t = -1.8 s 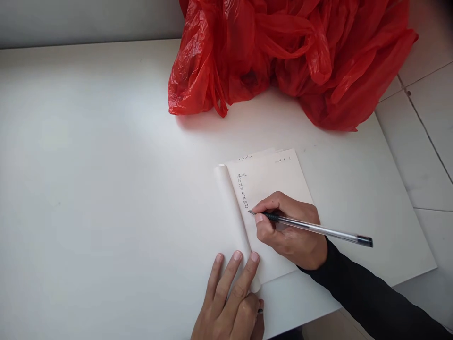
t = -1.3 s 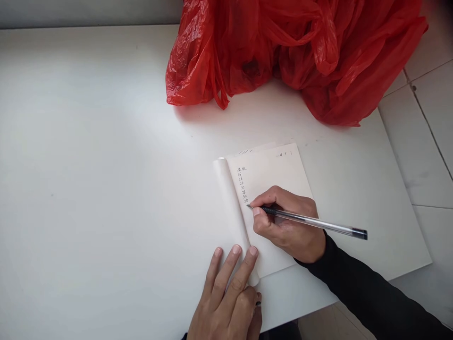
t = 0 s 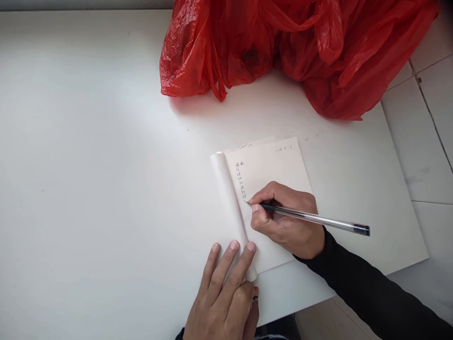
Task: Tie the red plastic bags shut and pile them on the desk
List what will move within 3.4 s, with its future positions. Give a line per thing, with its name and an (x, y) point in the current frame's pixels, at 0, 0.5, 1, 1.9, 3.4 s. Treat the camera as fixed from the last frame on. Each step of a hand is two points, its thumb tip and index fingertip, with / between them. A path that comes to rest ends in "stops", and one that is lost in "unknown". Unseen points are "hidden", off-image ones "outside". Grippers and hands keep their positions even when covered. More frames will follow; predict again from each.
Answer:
black ballpoint pen: (310, 217) (316, 217) (311, 215) (333, 220) (369, 339)
black pen cap: (255, 298) (255, 298) (255, 297) (253, 302) outside
left hand: (247, 284)/(254, 298) (247, 284)/(254, 297) (246, 285)/(255, 296) (249, 300)/(255, 306) outside/(255, 339)
right hand: (261, 209)/(254, 207) (262, 208)/(257, 206) (260, 207)/(255, 206) (270, 209)/(266, 208) outside/(296, 332)

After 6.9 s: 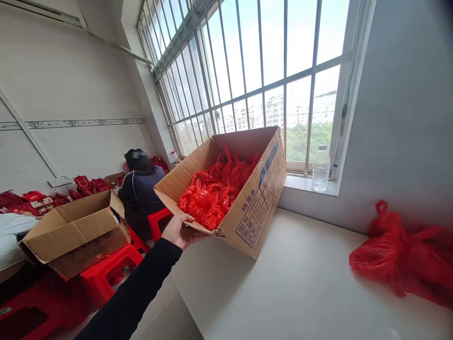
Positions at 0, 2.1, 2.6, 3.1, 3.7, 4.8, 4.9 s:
cardboard box: (226, 191) hidden (238, 192) stops
red plastic bag: (375, 259) (375, 259) (375, 259) (375, 259) (341, 250) (335, 326) (339, 321)

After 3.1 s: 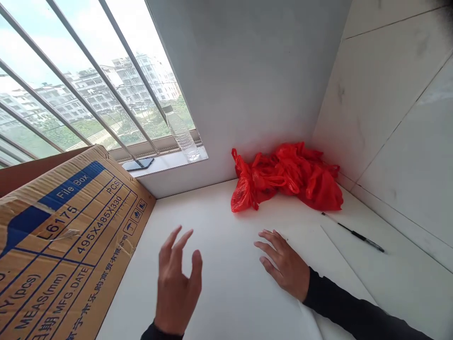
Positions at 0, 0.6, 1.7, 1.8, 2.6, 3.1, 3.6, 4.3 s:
red plastic bag: (243, 195) (231, 217) (236, 315) (237, 305) (244, 333) outside outside outside
left hand: (208, 239)/(201, 224) (223, 230)/(225, 228) (212, 332)/(214, 320) (188, 327)/(195, 313) outside outside outside outside
right hand: (266, 257)/(254, 246) (275, 250)/(263, 246) (254, 307)/(252, 303) (271, 283)/(269, 285) outside outside (252, 339)/(251, 331) (241, 303)/(235, 299)

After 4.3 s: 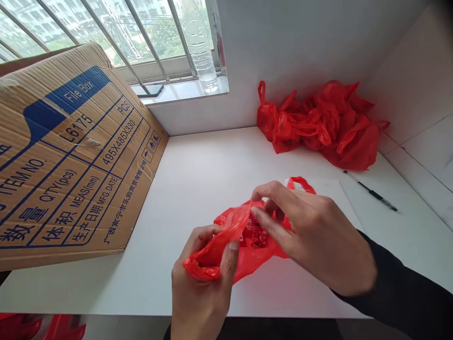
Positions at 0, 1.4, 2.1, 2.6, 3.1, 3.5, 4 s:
red plastic bag: (244, 241) (237, 247) (243, 247) (231, 241) (241, 227) hidden hidden
left hand: (238, 239)/(228, 236) (213, 230)/(221, 231) (222, 229)/(228, 259) (235, 240)/(219, 216) (177, 253)/(198, 250) (197, 193)/(221, 208) (271, 214)/(273, 192)
right hand: (262, 210)/(256, 208) (260, 247)/(251, 241) (278, 235)/(262, 227) (282, 231)/(259, 217) (326, 180)/(319, 182) (287, 204)/(281, 208) (263, 202)/(253, 205)

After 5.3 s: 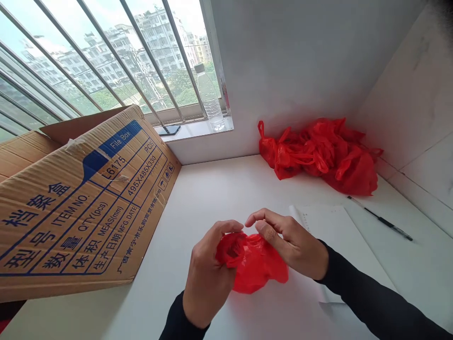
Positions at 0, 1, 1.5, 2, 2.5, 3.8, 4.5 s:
red plastic bag: (253, 262) (246, 251) (236, 241) (180, 171) (186, 173) stops
red plastic bag: (281, 155) (281, 155) (281, 155) (281, 155) (278, 150) (252, 247) (267, 242)
left hand: (238, 248)/(245, 234) (256, 266)/(258, 239) (216, 234)/(221, 229) (192, 176)/(184, 169) (225, 190)/(224, 178) (215, 239)/(217, 231) (222, 256)/(216, 237)
right hand: (258, 223)/(246, 227) (259, 257)/(250, 233) (286, 248)/(280, 227) unknown

